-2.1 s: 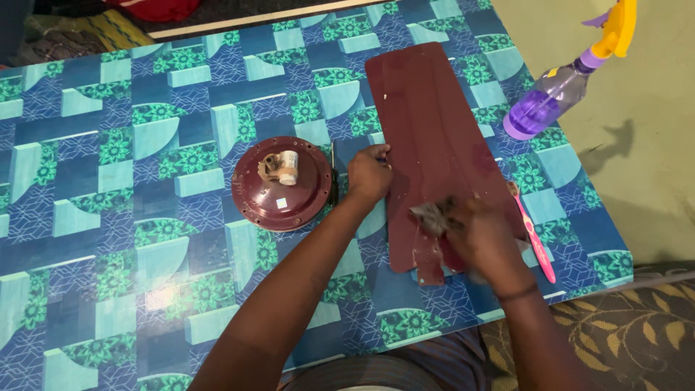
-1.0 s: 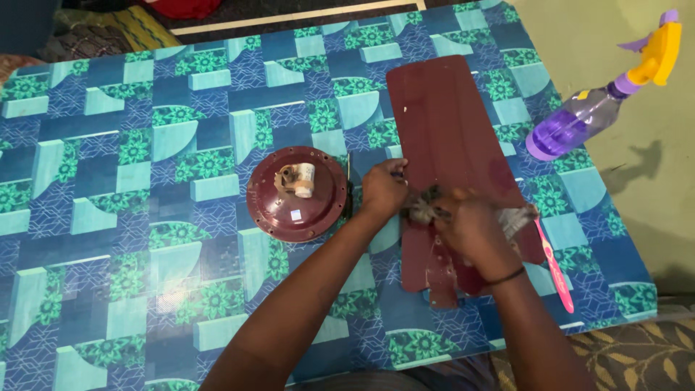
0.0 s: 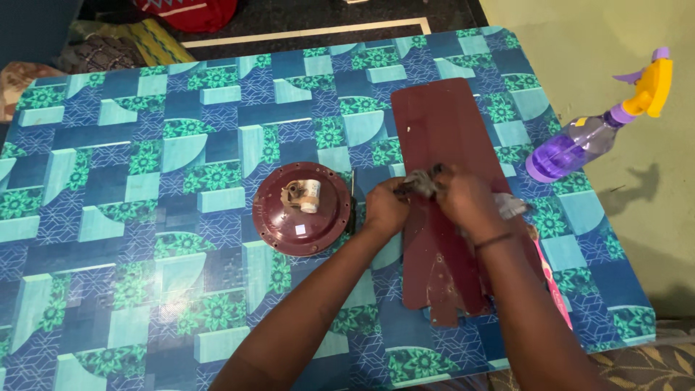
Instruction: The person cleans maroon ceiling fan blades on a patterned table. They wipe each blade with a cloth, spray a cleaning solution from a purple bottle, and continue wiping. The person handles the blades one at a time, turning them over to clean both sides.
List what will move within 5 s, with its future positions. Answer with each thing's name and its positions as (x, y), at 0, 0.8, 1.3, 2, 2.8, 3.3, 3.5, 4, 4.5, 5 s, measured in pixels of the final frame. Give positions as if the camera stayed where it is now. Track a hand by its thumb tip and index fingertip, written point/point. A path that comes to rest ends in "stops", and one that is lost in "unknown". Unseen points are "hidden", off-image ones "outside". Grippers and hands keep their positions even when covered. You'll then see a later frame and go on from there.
grey cleaning cloth: (424, 184) (433, 172) (449, 185) (414, 162) (414, 185) (461, 203) (457, 201) (465, 210) (474, 226) (474, 226)
maroon fan blade: (432, 202) (431, 198) (430, 196) (432, 197) (428, 183) (432, 191) (435, 190) (413, 165) (342, 142) (174, 154)
left hand: (404, 198)/(405, 180) (404, 199)/(405, 177) (400, 199)/(404, 178) (403, 197)/(400, 180) (405, 193)/(400, 185) (402, 197)/(402, 178) (402, 194)/(399, 173) (381, 167)/(375, 140) (310, 145)/(298, 114) (160, 167)/(144, 143)
right hand: (441, 191)/(437, 180) (451, 180)/(451, 172) (466, 194)/(466, 189) (424, 159)/(420, 147) (430, 197)/(424, 188) (471, 225)/(482, 193) (463, 235)/(467, 213) (467, 214)/(480, 190) (392, 193)/(394, 165) (265, 203)/(264, 170)

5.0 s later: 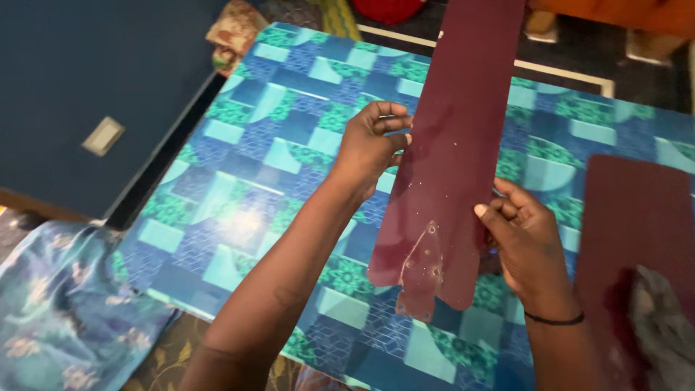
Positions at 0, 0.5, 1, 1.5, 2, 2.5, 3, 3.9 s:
maroon fan blade: (458, 136) (363, 148) (328, 144) (307, 138) (291, 135) (290, 133) (294, 132) (297, 139)
left hand: (408, 138)/(405, 113) (320, 146)/(314, 130) (290, 138)/(288, 130) (272, 130)/(273, 122) (257, 128)/(258, 120) (256, 124)/(256, 121) (258, 127)/(255, 117) (531, 247)/(540, 237)
right hand: (480, 208)/(485, 177) (381, 195)/(385, 172) (337, 180)/(342, 164) (316, 172)/(321, 157) (298, 170)/(307, 150) (299, 169)/(305, 154) (313, 201)/(313, 186) (632, 321)/(645, 308)

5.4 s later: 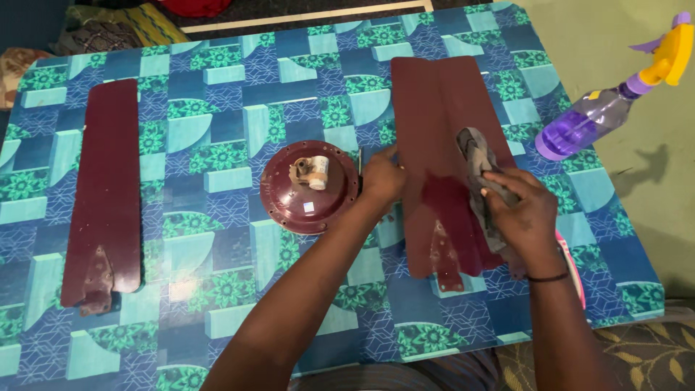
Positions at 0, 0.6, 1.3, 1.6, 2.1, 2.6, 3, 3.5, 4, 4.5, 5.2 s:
grey cleaning cloth: (481, 168) (460, 179) (430, 182) (428, 173) (416, 121) (415, 140) (425, 198) (411, 193) (390, 144) (386, 147) (397, 181)
maroon fan blade: (430, 168) (419, 169) (419, 167) (417, 163) (417, 167) (417, 166) (421, 166) (413, 184) (416, 192) (417, 192) (426, 211)
left hand: (409, 157)/(401, 140) (398, 174)/(396, 162) (433, 260)/(426, 221) (426, 309)/(435, 244) (429, 289)/(430, 236) (428, 289)/(430, 238) (414, 293)/(428, 279) (405, 324)/(414, 315) (417, 301)/(412, 271) (419, 294)/(410, 273) (424, 324)/(412, 300)
right hand: (484, 191)/(489, 173) (459, 196)/(472, 172) (438, 207)/(436, 192) (436, 192)/(434, 178) (428, 139)/(426, 117) (428, 152)/(426, 150) (442, 215)/(436, 204) (425, 210)/(420, 200) (403, 158)/(399, 147) (398, 163)/(397, 158) (411, 198)/(410, 187)

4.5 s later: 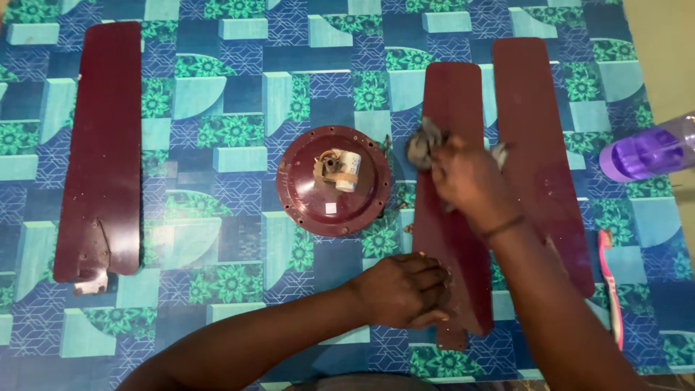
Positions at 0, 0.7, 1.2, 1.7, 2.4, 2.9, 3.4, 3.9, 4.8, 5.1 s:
grey cleaning cloth: (427, 146) (436, 189) (435, 108) (434, 166) (441, 90) (448, 84) (477, 86) (474, 159) (472, 226) (474, 209)
maroon fan blade: (452, 198) (460, 221) (459, 220) (461, 237) (463, 224) (464, 224) (465, 225) (461, 225) (462, 225) (462, 219)
left hand: (445, 318)/(436, 292) (446, 351)/(435, 321) (434, 335)/(440, 317) (457, 335)/(460, 288) (459, 316)/(455, 271) (457, 316)/(452, 269) (459, 317)/(455, 269) (457, 316)/(454, 268) (454, 382)/(477, 333) (435, 356)/(469, 321)
right hand: (437, 165)/(437, 159) (448, 210)/(449, 196) (442, 125)/(445, 116) (443, 190)/(449, 176) (454, 106)/(454, 95) (462, 99)/(459, 88) (483, 101)/(484, 91) (479, 178)/(482, 171) (481, 249)/(483, 238) (481, 232)/(485, 223)

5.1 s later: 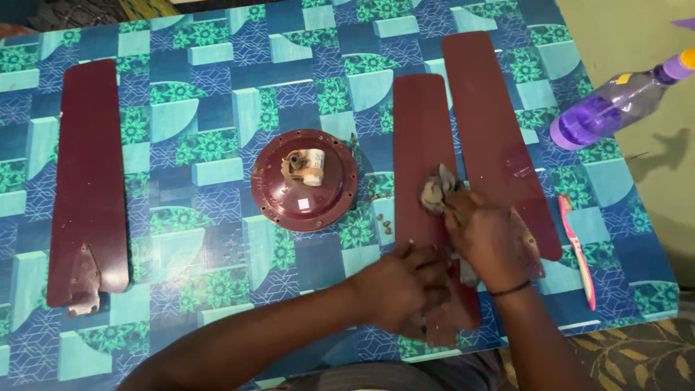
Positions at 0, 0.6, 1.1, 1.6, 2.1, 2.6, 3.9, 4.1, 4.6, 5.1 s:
grey cleaning cloth: (439, 190) (435, 126) (440, 202) (442, 197) (439, 171) (408, 206) (422, 181) (423, 207) (434, 165) (445, 209)
maroon fan blade: (428, 201) (424, 141) stops
left hand: (418, 335)/(446, 297) (415, 247)/(435, 223) (417, 247)/(420, 202) (416, 252)/(416, 209) (412, 172)/(417, 163) (421, 140)/(419, 142) (415, 148)/(415, 144) (416, 142)/(416, 143) stops
right hand: (448, 211)/(450, 202) (441, 144)/(443, 135) (449, 226)/(449, 217) (453, 214)/(454, 208) (448, 189)/(448, 179) (423, 220)/(421, 212) (437, 192)/(436, 187) (436, 226)/(435, 222) (447, 174)/(450, 171) (458, 228)/(459, 225)

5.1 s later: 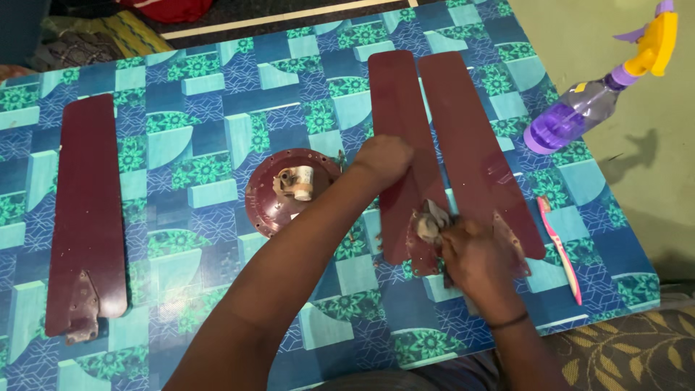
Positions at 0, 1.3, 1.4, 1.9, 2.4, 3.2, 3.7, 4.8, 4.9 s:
grey cleaning cloth: (432, 223) (446, 244) (448, 241) (430, 262) (432, 264) (456, 262) (443, 254) (435, 298) (433, 298)
maroon fan blade: (407, 159) (407, 158) (408, 158) (405, 159) (405, 159) (402, 162) (409, 159) (426, 166) (425, 167)
left hand: (399, 159)/(397, 160) (402, 160)/(399, 160) (404, 160)/(401, 160) (414, 186)/(402, 168) (412, 187)/(401, 168) (414, 192)/(402, 157) (413, 194)/(391, 137) (403, 162)/(386, 128) (402, 162)/(383, 131)
right hand: (446, 241)/(447, 237) (458, 261)/(458, 253) (459, 261)/(459, 249) (445, 277)/(442, 270) (454, 272)/(446, 258) (465, 267)/(443, 244) (429, 281)/(432, 255) (443, 274)/(438, 262) (441, 274)/(439, 266)

